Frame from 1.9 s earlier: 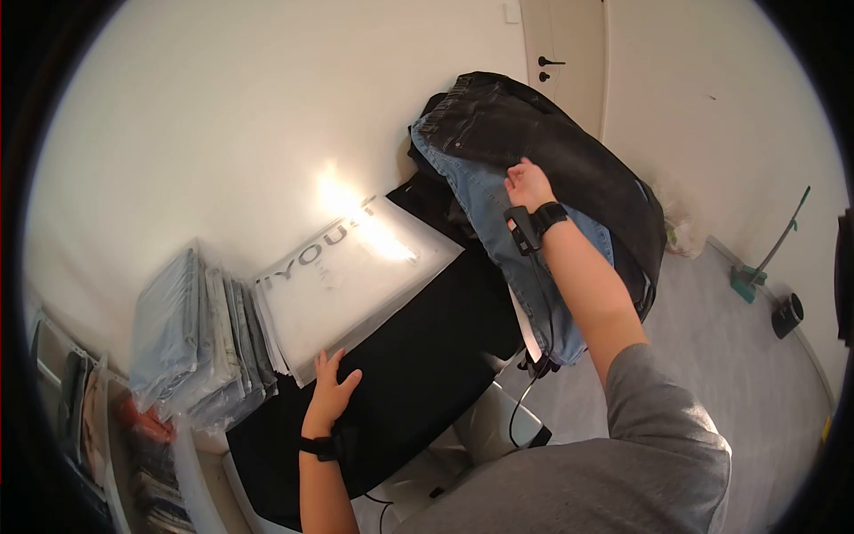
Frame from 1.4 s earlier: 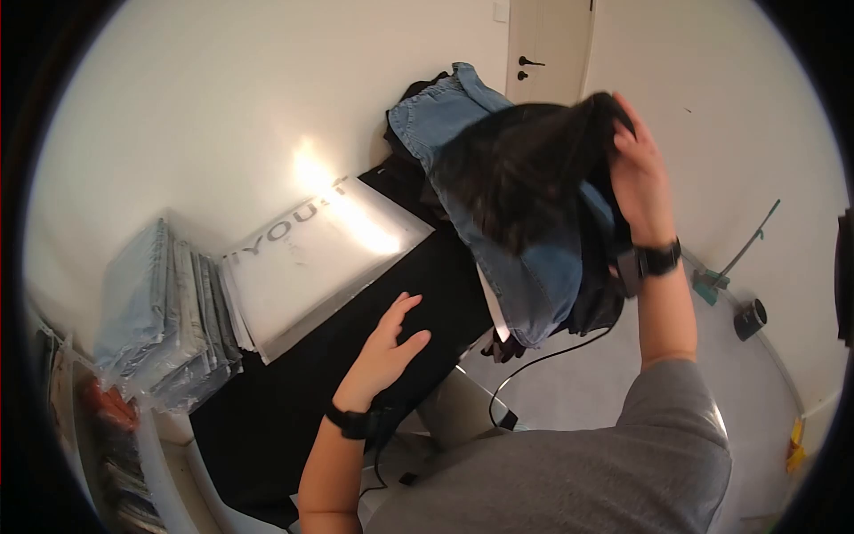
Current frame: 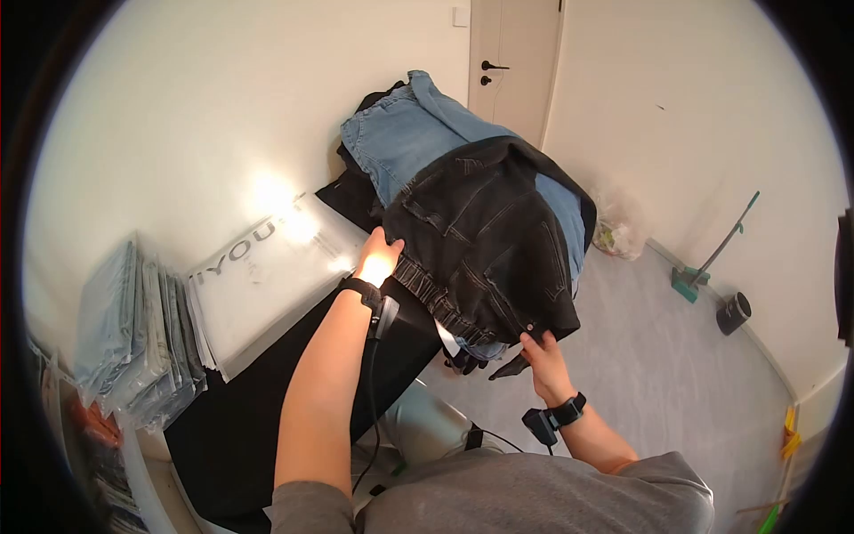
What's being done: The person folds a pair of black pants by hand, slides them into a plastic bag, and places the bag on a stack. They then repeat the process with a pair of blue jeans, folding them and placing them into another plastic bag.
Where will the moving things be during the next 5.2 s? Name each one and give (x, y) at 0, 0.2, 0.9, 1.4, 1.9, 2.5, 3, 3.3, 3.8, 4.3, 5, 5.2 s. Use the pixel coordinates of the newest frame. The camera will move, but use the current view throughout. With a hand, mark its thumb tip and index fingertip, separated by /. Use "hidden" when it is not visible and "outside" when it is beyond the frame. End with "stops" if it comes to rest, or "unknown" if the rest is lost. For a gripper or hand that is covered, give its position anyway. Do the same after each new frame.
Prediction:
black jeans: (487, 234) (507, 248) (696, 399) (696, 417) (664, 429) (668, 427) (661, 421) (667, 411) (719, 452) (703, 439) (661, 418) (657, 413)
left hand: (404, 241)/(390, 233) (426, 230)/(400, 185) (653, 332)/(687, 272) (750, 335)/(701, 327) (649, 325)/(667, 284) (606, 344)/(618, 321) (604, 345)/(600, 328) (635, 294)/(638, 268) (702, 337)/(706, 321) (709, 321)/(702, 319) (652, 370)/(657, 330) (637, 371)/(643, 316)
right hand: (522, 337)/(525, 325) (560, 323)/(549, 309) (780, 383)/(788, 353) (803, 382)/(798, 382) (752, 382)/(773, 350) (735, 388)/(732, 373) (709, 385)/(723, 377) (734, 360)/(741, 337) (745, 363)/(746, 346) (710, 361)/(710, 330) (668, 341)/(666, 330) (667, 342)/(668, 331)

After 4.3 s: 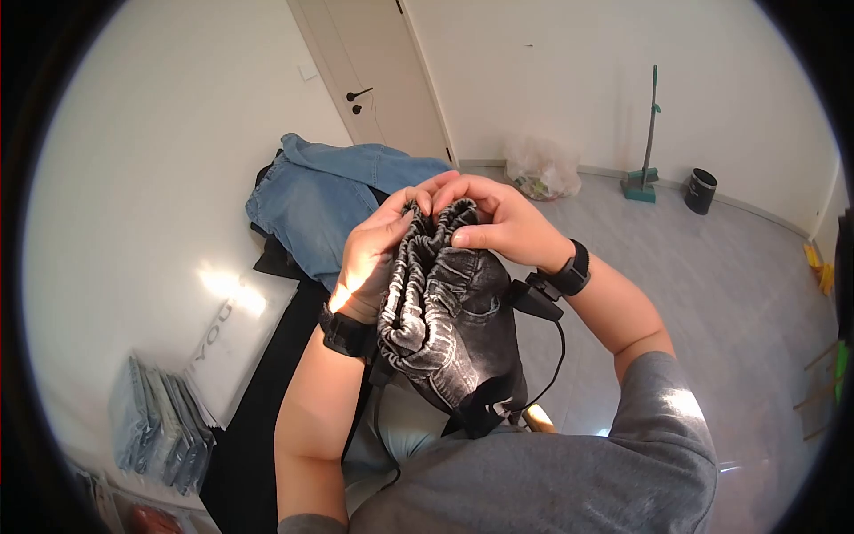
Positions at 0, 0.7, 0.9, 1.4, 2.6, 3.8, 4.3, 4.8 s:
black jeans: (454, 320) (475, 319) (483, 318) (497, 319) (447, 299) (329, 394) (280, 401) (307, 382)
left hand: (414, 205)/(426, 207) (433, 278)/(444, 241) (461, 287)/(444, 237) (455, 290)/(459, 257) (415, 260)/(423, 228) (138, 500)/(129, 491) (205, 513)/(197, 514) (243, 508)/(226, 500)
right hand: (456, 238)/(439, 211) (480, 245)/(474, 236) (483, 246)/(481, 236) (514, 284)/(497, 262) (515, 335)/(523, 327) (503, 232)/(513, 222) (335, 211)/(313, 188) (353, 207)/(368, 202)

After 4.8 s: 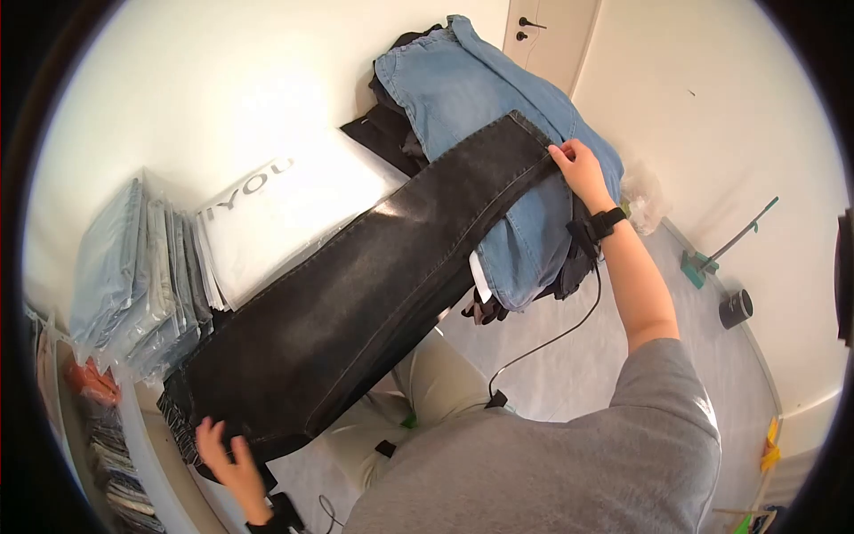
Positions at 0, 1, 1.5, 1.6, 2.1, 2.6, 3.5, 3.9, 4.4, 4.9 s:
black jeans: (367, 294) (315, 329) (315, 329) (315, 329) (302, 334) (302, 322) (363, 280) (365, 278) (301, 322) (287, 332)
left hand: (236, 440)/(216, 424) (315, 431)/(312, 413) (238, 417)/(215, 403) (243, 422)/(222, 407) (288, 422)/(280, 406) (260, 392)/(254, 398) (310, 385)/(292, 355) stops
right hand: (553, 149)/(564, 153) (326, 387)/(299, 368) (391, 293)/(386, 257) (393, 298)/(388, 262) (367, 347)/(340, 338) (354, 310)/(362, 300) (544, 174)/(563, 163) (517, 147)/(511, 143) (346, 313)/(320, 272) (315, 346)/(289, 311)

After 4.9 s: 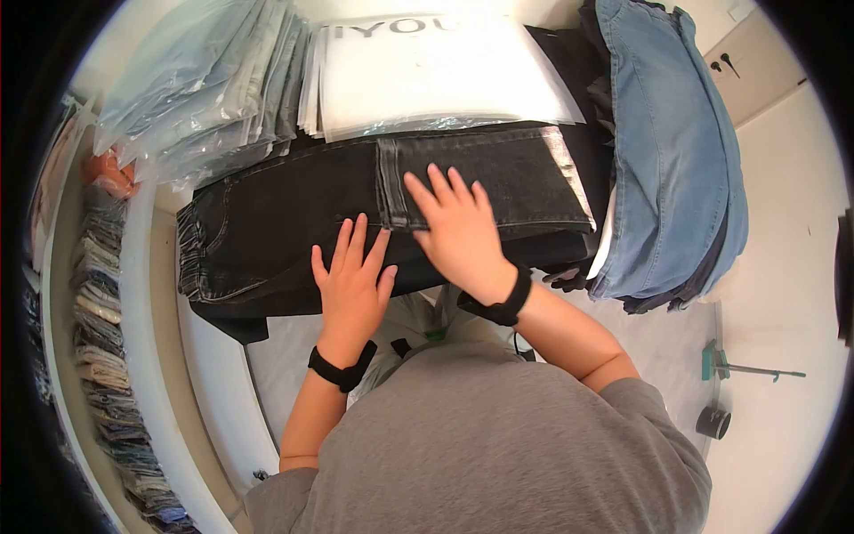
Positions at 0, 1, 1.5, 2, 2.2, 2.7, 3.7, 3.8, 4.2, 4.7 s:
black jeans: (394, 200) (356, 203) (356, 203) (372, 207) (379, 204) (478, 180) (455, 176) (464, 168) (467, 183) (468, 191)
left hand: (388, 269)/(383, 232) (330, 284)/(328, 254) (191, 310)/(178, 306) (199, 265)/(209, 250) (201, 272)/(206, 245) (400, 232)/(419, 154) (370, 255)/(359, 204) (375, 253)/(367, 198) (384, 244)/(439, 217) (394, 204)/(366, 191)
right hand: (417, 232)/(413, 179) (382, 276)/(363, 234) (374, 270)/(360, 242) (379, 266)/(364, 241) (384, 266)/(366, 242) (392, 259)/(385, 241) (545, 127)/(536, 132) (564, 106)/(549, 109) (565, 166)/(561, 177) (567, 177)/(552, 179)

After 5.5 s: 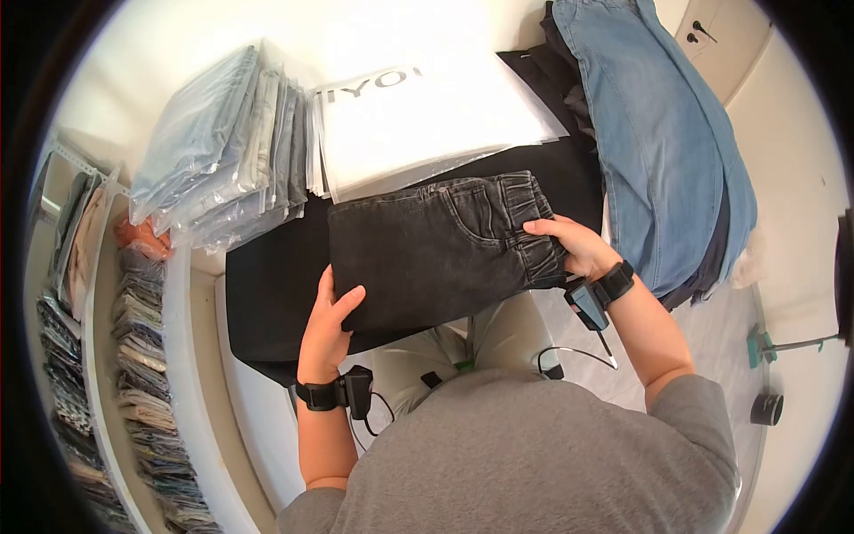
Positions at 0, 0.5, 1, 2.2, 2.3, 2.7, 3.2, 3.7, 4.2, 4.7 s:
black jeans: (440, 251) (490, 205) (499, 211) (683, 242) (678, 243) (656, 241) (641, 251) (623, 254) (605, 263) (528, 288)
translucent plastic bag: (430, 123) (430, 123) (430, 123) (454, 220) (442, 211) (471, 198) (469, 192) (465, 190) (462, 189) (470, 170)
left hand: (364, 290)/(350, 262) (520, 285)/(500, 205) (529, 304)/(540, 248) (437, 284)/(432, 239) (426, 270)/(405, 228) (433, 230)/(428, 207) (448, 284)/(447, 272) (460, 272)/(454, 274) (453, 260)/(460, 259) (429, 216)/(464, 179)
right hand: (528, 230)/(515, 227) (529, 232)/(514, 222) (540, 219)/(525, 228) (713, 289)/(702, 272) (710, 287)/(698, 270) (695, 279)/(679, 267) (681, 285)/(660, 273) (666, 287)/(643, 278) (648, 292)/(631, 277) (572, 291)/(561, 256)

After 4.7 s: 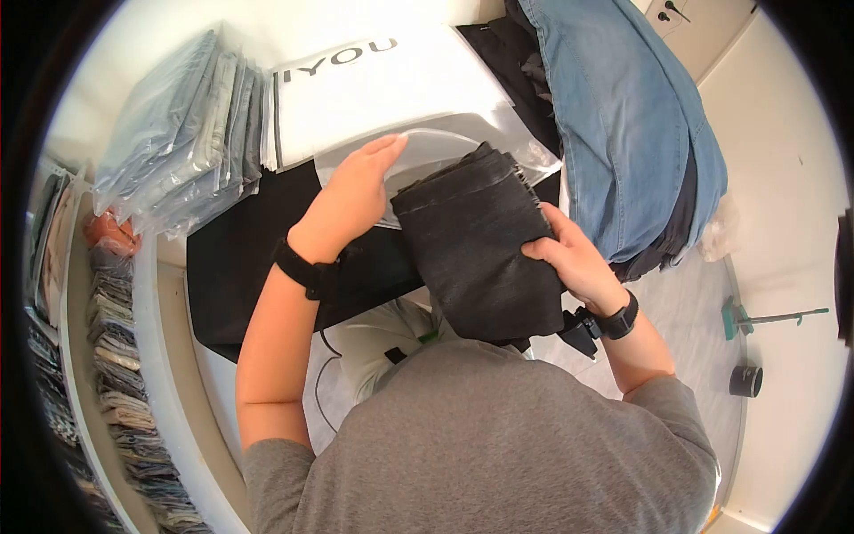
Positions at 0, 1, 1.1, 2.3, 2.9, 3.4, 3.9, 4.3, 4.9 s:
black jeans: (480, 247) (439, 109) (427, 103) (414, 172) (392, 153) (378, 137) (387, 155) (363, 102) (354, 95)
translucent plastic bag: (420, 133) (404, 100) (416, 95) (415, 159) (391, 146) (382, 145) (395, 162) (373, 141) (364, 141)
left hand: (374, 177)/(408, 138) (455, 194)/(530, 158) (446, 204)/(525, 170) (362, 266)/(344, 247) (365, 267)/(366, 249) (343, 280)/(340, 258) (419, 283)/(422, 242) stops
right hand: (525, 246)/(513, 212) (475, 118)/(485, 122) (470, 108)/(496, 104) (471, 208)/(468, 205) (408, 159)/(397, 163) (384, 145)/(385, 164) (408, 144)/(390, 162) (375, 116)/(376, 113) (380, 79)/(363, 105)

